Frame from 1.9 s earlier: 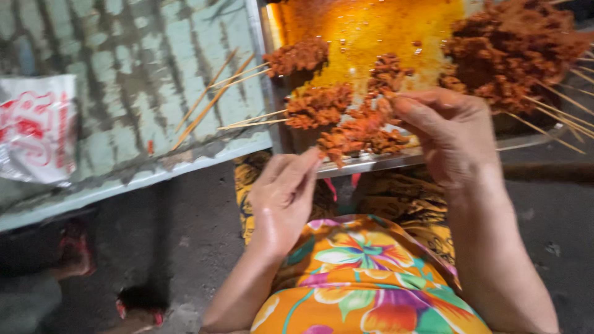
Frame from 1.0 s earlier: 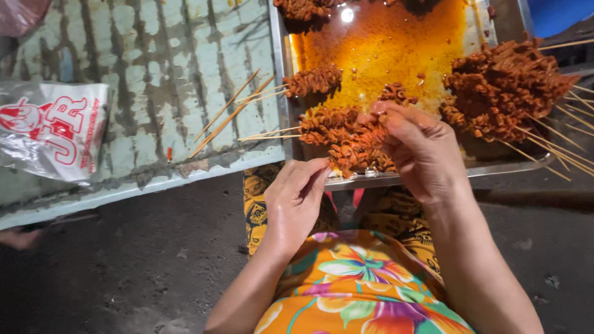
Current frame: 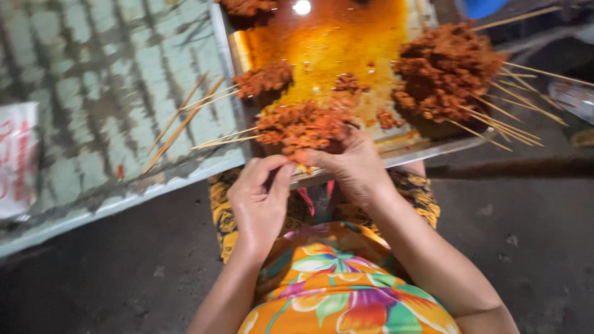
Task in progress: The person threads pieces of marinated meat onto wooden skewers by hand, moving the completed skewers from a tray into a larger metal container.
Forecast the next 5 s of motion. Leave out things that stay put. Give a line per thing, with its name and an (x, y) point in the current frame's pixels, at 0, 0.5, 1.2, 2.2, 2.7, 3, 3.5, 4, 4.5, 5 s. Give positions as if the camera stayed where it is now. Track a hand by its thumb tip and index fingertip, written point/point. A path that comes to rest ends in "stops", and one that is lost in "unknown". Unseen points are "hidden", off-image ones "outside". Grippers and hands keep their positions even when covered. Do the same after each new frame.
skewer of marinated meat: (323, 130) (341, 91) (454, 17) (433, 29) stops
skewer of marinated meat: (286, 117) (286, 117) (286, 117) (286, 117) (277, 119) (280, 120) (273, 108) (332, 129) stops
left hand: (290, 164)/(285, 161) (268, 161)/(255, 142) (229, 152)/(220, 139) (249, 148)/(257, 134) (253, 138)/(250, 130) (255, 134)/(251, 132) (247, 134)/(242, 128) (295, 160)/(292, 149) (304, 164)/(299, 158) (304, 164)/(299, 158)
right hand: (303, 156)/(303, 122) (340, 109)/(336, 92) (431, 32)/(444, 18) (356, 150)/(357, 135) (346, 156)/(343, 142) (337, 158)/(334, 146) (326, 151)/(318, 144) (330, 144)/(334, 126) (328, 152)/(328, 128) (335, 135)/(330, 117)

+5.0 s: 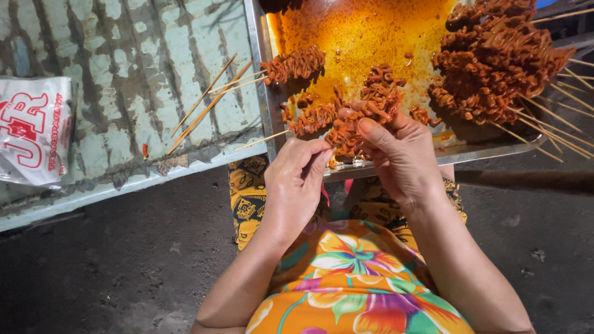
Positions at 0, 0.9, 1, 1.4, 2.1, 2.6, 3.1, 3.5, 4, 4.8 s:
skewer of marinated meat: (364, 121) (362, 120) (358, 124) (356, 120) (355, 116) (358, 106) (364, 106) (363, 110) (359, 117) (326, 105)
left hand: (329, 152)/(324, 146) (323, 154)/(321, 147) (323, 154)/(321, 147) (321, 154)/(319, 146) (319, 148)/(315, 140) (321, 141)/(315, 134) (327, 145)/(325, 134) (331, 146)/(328, 139) (327, 150)/(325, 142) (297, 142)/(295, 133)
right hand: (365, 124)/(359, 105) (402, 93)/(399, 91) (409, 88)/(406, 85) (403, 86)/(401, 90) (406, 86)/(404, 85) (368, 113)/(367, 85) (365, 115)/(354, 105) (361, 119)/(350, 114) (401, 85)/(383, 76) (447, 85)/(453, 60)

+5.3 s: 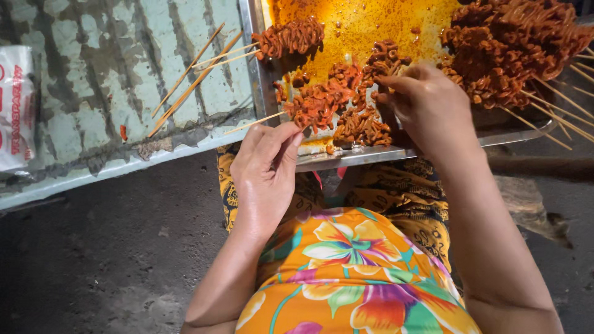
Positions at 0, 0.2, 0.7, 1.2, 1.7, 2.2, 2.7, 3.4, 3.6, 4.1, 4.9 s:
skewer of marinated meat: (328, 97) (325, 98) (355, 121) (352, 120) (350, 116) (342, 108) (332, 105) (337, 113) (342, 119) (350, 124) (346, 118)
left hand: (299, 137)/(295, 128) (297, 137)/(293, 128) (320, 148)/(319, 139) (320, 147)/(318, 138) (316, 147)/(314, 138) (309, 140)/(307, 133) (301, 140)/(297, 133) (304, 148)/(301, 139) (307, 149)/(305, 141) (314, 155)/(312, 147) (308, 155)/(304, 146)
right hand: (382, 94)/(388, 83) (384, 96)/(389, 92) (415, 81)/(407, 71) (414, 84)/(411, 73) (401, 92)/(405, 81) (405, 101)/(407, 73) (403, 120)/(407, 111) (406, 94)/(401, 78) (404, 97)/(397, 79) (408, 77)/(405, 69) (400, 83)/(397, 70)

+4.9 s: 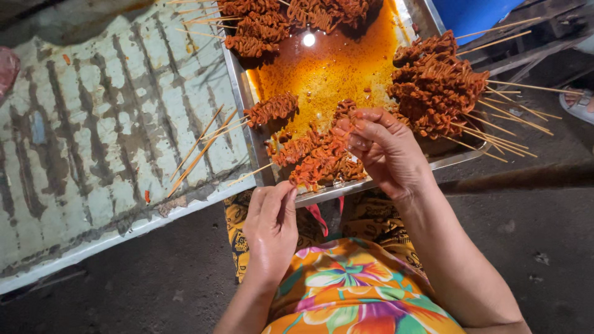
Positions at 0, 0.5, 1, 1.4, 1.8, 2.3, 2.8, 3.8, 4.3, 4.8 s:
skewer of marinated meat: (322, 158) (319, 159) (319, 161) (324, 150) (327, 151) (330, 141) (335, 130) (380, 45) (430, 51) (421, 55)
left hand: (294, 192)/(289, 185) (295, 192)/(290, 184) (290, 195)/(290, 185) (297, 184)/(293, 179) (305, 181)/(301, 176) (304, 181)/(302, 175) (305, 178)/(302, 175) (267, 191)/(256, 170) (264, 173)/(257, 160) (267, 170)/(267, 163)
right hand: (364, 125)/(361, 115) (360, 129)/(355, 119) (352, 137)/(349, 126) (354, 138)/(351, 114) (344, 142)/(345, 121) (353, 132)/(350, 107) (325, 156)/(331, 144) (379, 71)/(370, 57) (441, 65)/(436, 46) (352, 124)/(350, 105)

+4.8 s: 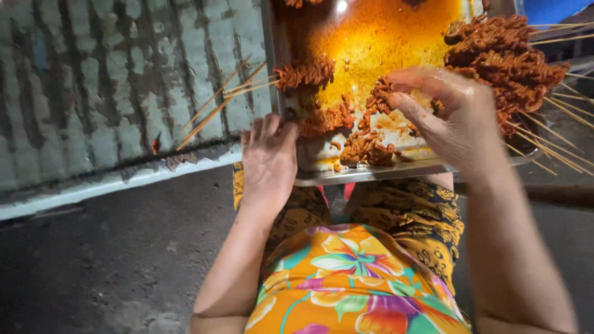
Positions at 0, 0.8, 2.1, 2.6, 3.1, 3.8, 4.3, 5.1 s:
skewer of marinated meat: (325, 120) (368, 110) (370, 119) (364, 123) (349, 106) (358, 107) (352, 106) (361, 86)
left hand: (289, 140)/(291, 132) (322, 147)/(322, 132) (328, 160)/(328, 150) (330, 160)/(329, 150) (315, 149)/(314, 141) (320, 150)/(317, 144) (320, 150)/(316, 143) (311, 148)/(305, 130)
right hand: (395, 100)/(396, 78) (335, 141)/(342, 110) (384, 112)/(392, 94) (387, 106)/(394, 91) (384, 91)/(377, 78) (345, 135)/(353, 105) (330, 145)/(337, 114) (359, 85)/(359, 62)

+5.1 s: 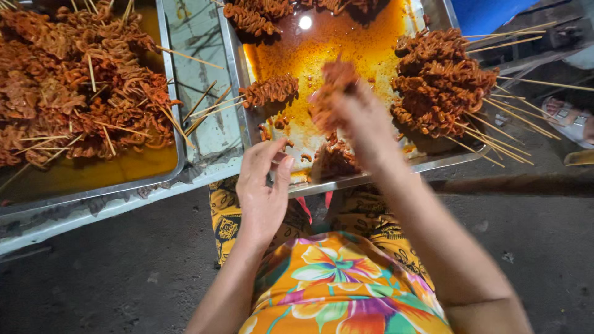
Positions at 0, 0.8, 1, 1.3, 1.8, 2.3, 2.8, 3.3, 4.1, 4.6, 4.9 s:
skewer of marinated meat: (332, 96) (437, 29) hidden hidden hidden hidden hidden (451, 30) stops
marinated meat on two sticks: (269, 91) (269, 91) (269, 91) (284, 102) (289, 119) (318, 108) (336, 114) (309, 116) (315, 116) (312, 113) (313, 112)
left hand: (289, 158)/(282, 142) (250, 129)/(243, 113) (251, 119)/(251, 99) (266, 121)/(265, 103) (270, 136)/(265, 124) (289, 139)/(291, 128) (303, 156)/(303, 153) (282, 149)/(278, 142) (286, 151)/(284, 140) (279, 148)/(276, 138) (283, 149)/(280, 141)
right hand: (331, 95)/(331, 72) (444, 24)/(443, 12) (432, 26)/(433, 17) unknown

